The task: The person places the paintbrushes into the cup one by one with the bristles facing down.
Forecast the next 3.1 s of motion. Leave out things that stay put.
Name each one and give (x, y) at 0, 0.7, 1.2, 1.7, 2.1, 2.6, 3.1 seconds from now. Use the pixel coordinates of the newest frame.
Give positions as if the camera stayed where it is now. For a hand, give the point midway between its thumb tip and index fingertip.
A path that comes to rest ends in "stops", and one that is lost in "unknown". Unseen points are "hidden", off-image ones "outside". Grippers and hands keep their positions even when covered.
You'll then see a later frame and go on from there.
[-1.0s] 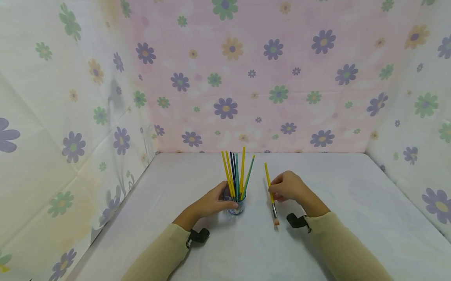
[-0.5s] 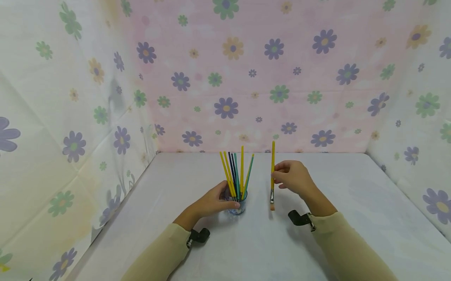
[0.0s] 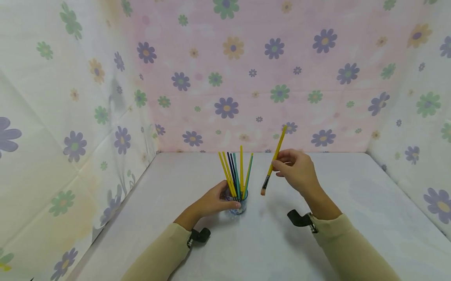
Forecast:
yellow flat paintbrush: (274, 160) (253, 167) (246, 178) (249, 180) stops
right hand: (268, 160) (248, 168) (241, 179) (243, 183) (246, 182) (248, 180) unknown

